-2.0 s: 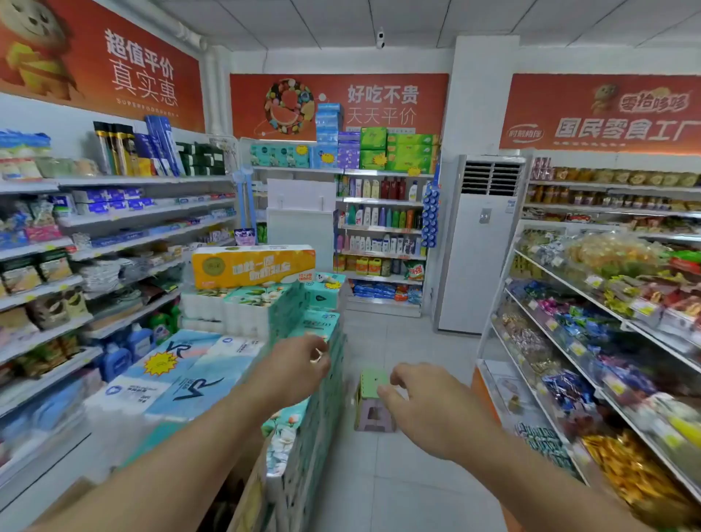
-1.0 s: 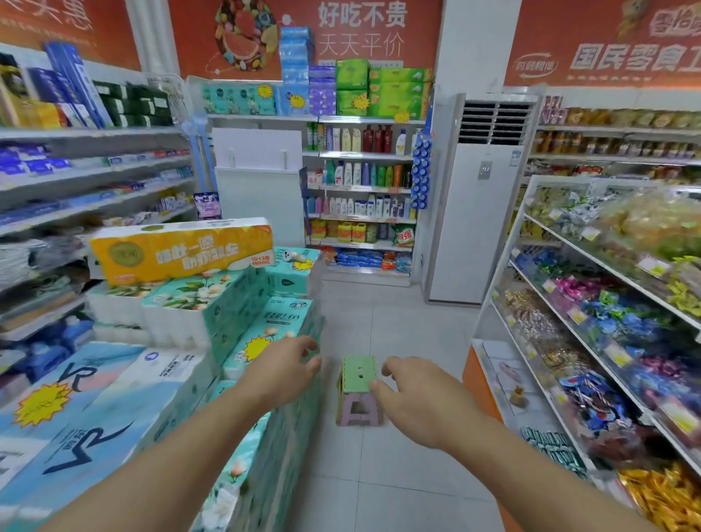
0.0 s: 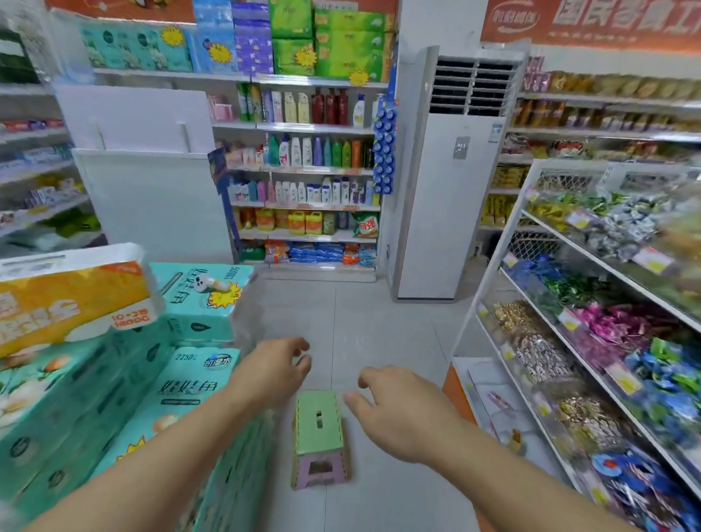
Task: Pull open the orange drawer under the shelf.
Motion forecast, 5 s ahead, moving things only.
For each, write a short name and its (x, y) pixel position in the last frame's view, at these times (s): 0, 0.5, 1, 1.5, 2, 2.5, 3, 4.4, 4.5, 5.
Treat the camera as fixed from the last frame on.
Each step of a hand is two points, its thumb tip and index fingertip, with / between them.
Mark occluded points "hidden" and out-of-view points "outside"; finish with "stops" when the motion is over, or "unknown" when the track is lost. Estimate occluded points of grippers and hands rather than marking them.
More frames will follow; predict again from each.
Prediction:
orange drawer: (462, 408) (462, 408) (462, 408) (462, 408) (462, 408) (462, 408) (462, 408) (460, 433) (455, 431) (442, 428)
left hand: (310, 352)/(309, 343) (361, 287)/(360, 287) (409, 259)/(409, 260) (469, 267)/(471, 268) (486, 307)/(489, 308) (461, 376)/(465, 379) (454, 406)/(460, 407) (456, 411)/(462, 412) (450, 411)/(457, 412) (432, 409)/(442, 410)
right hand: (348, 390)/(365, 392) (396, 297)/(404, 306) (428, 264)/(436, 275) (488, 271)/(493, 281) (493, 311)/(496, 324) (463, 386)/(464, 394) (453, 414)/(457, 422) (462, 439)/(476, 450) (457, 439)/(469, 449) (437, 428)/(447, 435)

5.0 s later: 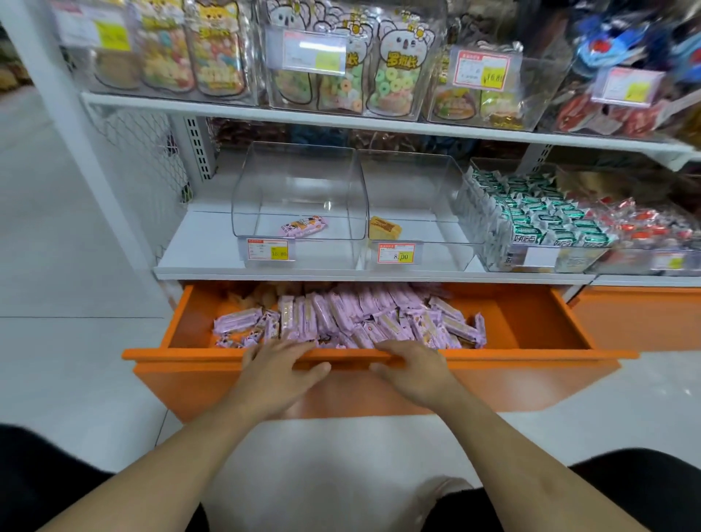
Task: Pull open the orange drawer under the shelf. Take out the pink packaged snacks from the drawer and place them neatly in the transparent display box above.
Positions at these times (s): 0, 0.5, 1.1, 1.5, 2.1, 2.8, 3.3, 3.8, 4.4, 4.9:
orange drawer: (378, 349) (381, 364) (373, 349) stops
bunch of three pink snack bars: hidden hidden hidden hidden (360, 290) (346, 250) (352, 228) (347, 240) (336, 237) (342, 238)
left hand: (330, 362)/(317, 341) (343, 385)/(305, 408) (345, 371)/(326, 338) (358, 355)/(347, 334) (361, 313)/(347, 305) (333, 271)/(337, 269) (339, 241)/(329, 239) (350, 266)/(333, 247) (345, 251)/(320, 243) (350, 261)/(336, 246)
right hand: (372, 363)/(377, 345) (367, 386)/(391, 393) (374, 354)/(387, 321) (382, 336)/(403, 320) (367, 320)/(376, 297) (357, 272)/(350, 263) (359, 257)/(351, 244) (358, 267)/(350, 253) (365, 254)/(359, 246) (343, 258)/(357, 247)

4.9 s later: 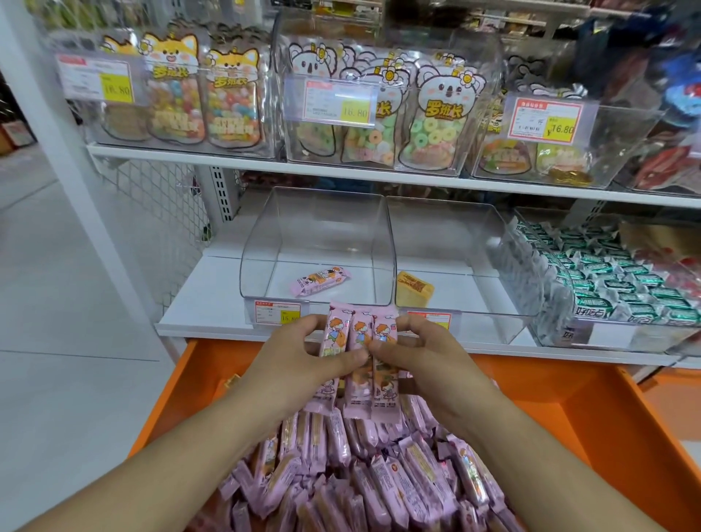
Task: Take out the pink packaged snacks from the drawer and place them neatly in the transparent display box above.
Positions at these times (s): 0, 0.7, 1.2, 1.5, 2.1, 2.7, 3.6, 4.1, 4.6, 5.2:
pink wrapped snack bar: (320, 282) (320, 282) (320, 282) (320, 282) (320, 282) (320, 282) (315, 285) (316, 283) (327, 271) (309, 260)
bunch of three pink snack bars: (359, 361) (356, 364) (353, 373) (358, 337) (295, 246) (295, 255) stops
left hand: (371, 351)/(355, 327) (365, 392)/(364, 363) (366, 401)/(362, 354) (336, 323)/(322, 291) (259, 262)/(242, 217) stops
right hand: (363, 344)/(381, 322) (357, 360)/(359, 307) (339, 347)/(339, 343) (356, 307)/(363, 304) (282, 227)/(292, 225) (298, 264)/(310, 226) (304, 291)/(324, 270) (301, 279)/(332, 270) (311, 275)/(323, 261) (289, 273)/(285, 247)

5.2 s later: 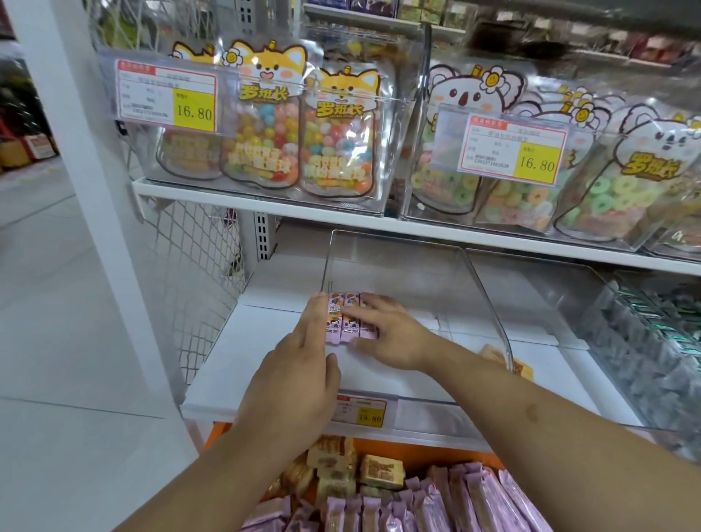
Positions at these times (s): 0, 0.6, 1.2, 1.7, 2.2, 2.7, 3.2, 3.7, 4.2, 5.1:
pair of pink snack bars: hidden hidden hidden hidden hidden hidden outside (463, 500) (446, 470) (430, 336)
left hand: (337, 347)/(317, 282) (334, 346)/(316, 281) (342, 349)/(322, 282) (410, 517)/(380, 421) outside/(403, 504) outside outside/(444, 498) (492, 529)/(467, 474) (466, 460)/(449, 441) (456, 351)/(441, 328)
right hand: (351, 340)/(344, 304) (346, 337)/(349, 293) (360, 331)/(366, 293) (494, 531)/(493, 504) outside/(504, 506) (476, 531)/(495, 530) outside outside/(524, 506) outside/(505, 484) (516, 383)/(506, 319)

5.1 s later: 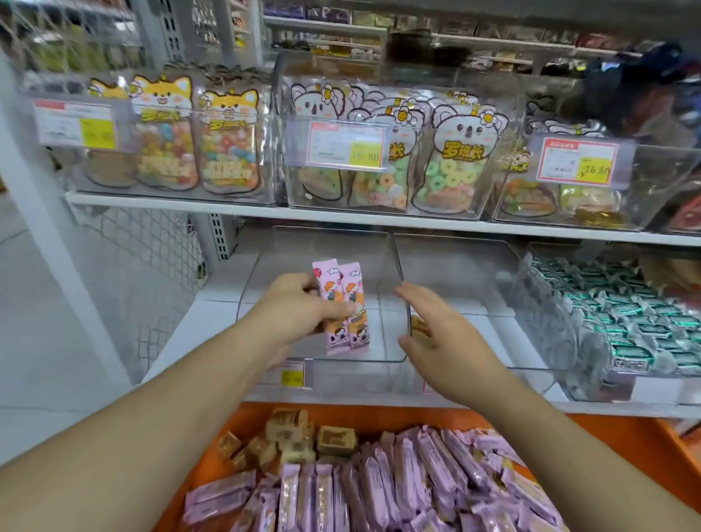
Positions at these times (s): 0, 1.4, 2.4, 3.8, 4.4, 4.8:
pink wrapped snack bar: hidden hidden hidden (376, 476) (353, 434) (348, 392)
pink wrapped snack bar: hidden hidden hidden (398, 475) (382, 440) (375, 384)
left hand: (352, 313)/(344, 296) (368, 331)/(372, 291) (359, 320)/(360, 294) (389, 497)/(377, 458) (357, 452)/(360, 411) (360, 397)/(356, 378)
right hand: (403, 335)/(395, 285) (403, 328)/(401, 285) (420, 338)/(422, 302) (397, 472)/(409, 486) (385, 470)/(402, 440) (359, 423)/(384, 375)

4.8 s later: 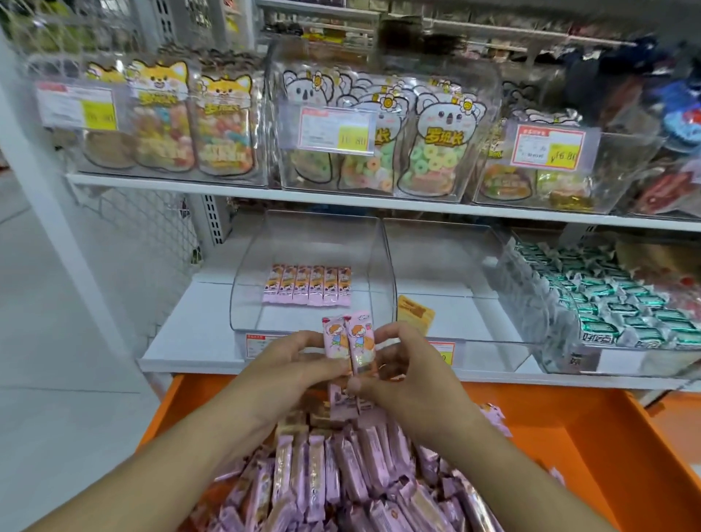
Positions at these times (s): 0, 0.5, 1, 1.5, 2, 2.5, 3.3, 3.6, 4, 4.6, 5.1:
pink wrapped snack bar: (337, 362) (332, 295) (362, 321) (362, 307) (358, 284) stops
pink wrapped snack bar: (361, 353) (383, 325) (401, 313) (410, 310) (411, 311) (383, 311) (264, 301) (266, 311) (264, 313) stops
left hand: (349, 365)/(345, 349) (353, 300)/(339, 303) (366, 325)/(356, 300) (364, 322)/(370, 293) (359, 291)/(361, 271) (300, 275)/(305, 256) (232, 282)/(237, 251) (232, 283)/(237, 251) (233, 283)/(239, 253) (238, 288)/(234, 255) (294, 400)/(284, 357)
right hand: (347, 387)/(370, 345) (367, 337)/(390, 311) (385, 324)/(404, 304) (394, 320)/(416, 300) (394, 324)/(413, 303) (371, 319)/(396, 260) (253, 326)/(262, 290) (261, 328)/(260, 295) (262, 332)/(265, 300) (274, 306)/(276, 277) (361, 425)/(356, 408)

